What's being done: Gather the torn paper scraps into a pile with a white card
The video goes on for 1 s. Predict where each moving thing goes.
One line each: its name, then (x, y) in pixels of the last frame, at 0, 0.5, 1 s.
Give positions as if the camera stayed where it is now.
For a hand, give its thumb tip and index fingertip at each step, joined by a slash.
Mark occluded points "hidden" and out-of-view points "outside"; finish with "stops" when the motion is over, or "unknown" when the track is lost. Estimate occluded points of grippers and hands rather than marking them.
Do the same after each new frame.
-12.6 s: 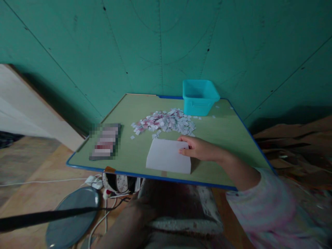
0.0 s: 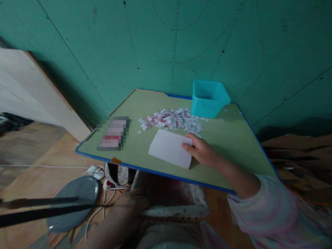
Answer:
white card: (170, 149) (167, 156) (166, 159)
right hand: (181, 146)/(182, 145) (178, 151)/(179, 151) (178, 156)/(177, 153)

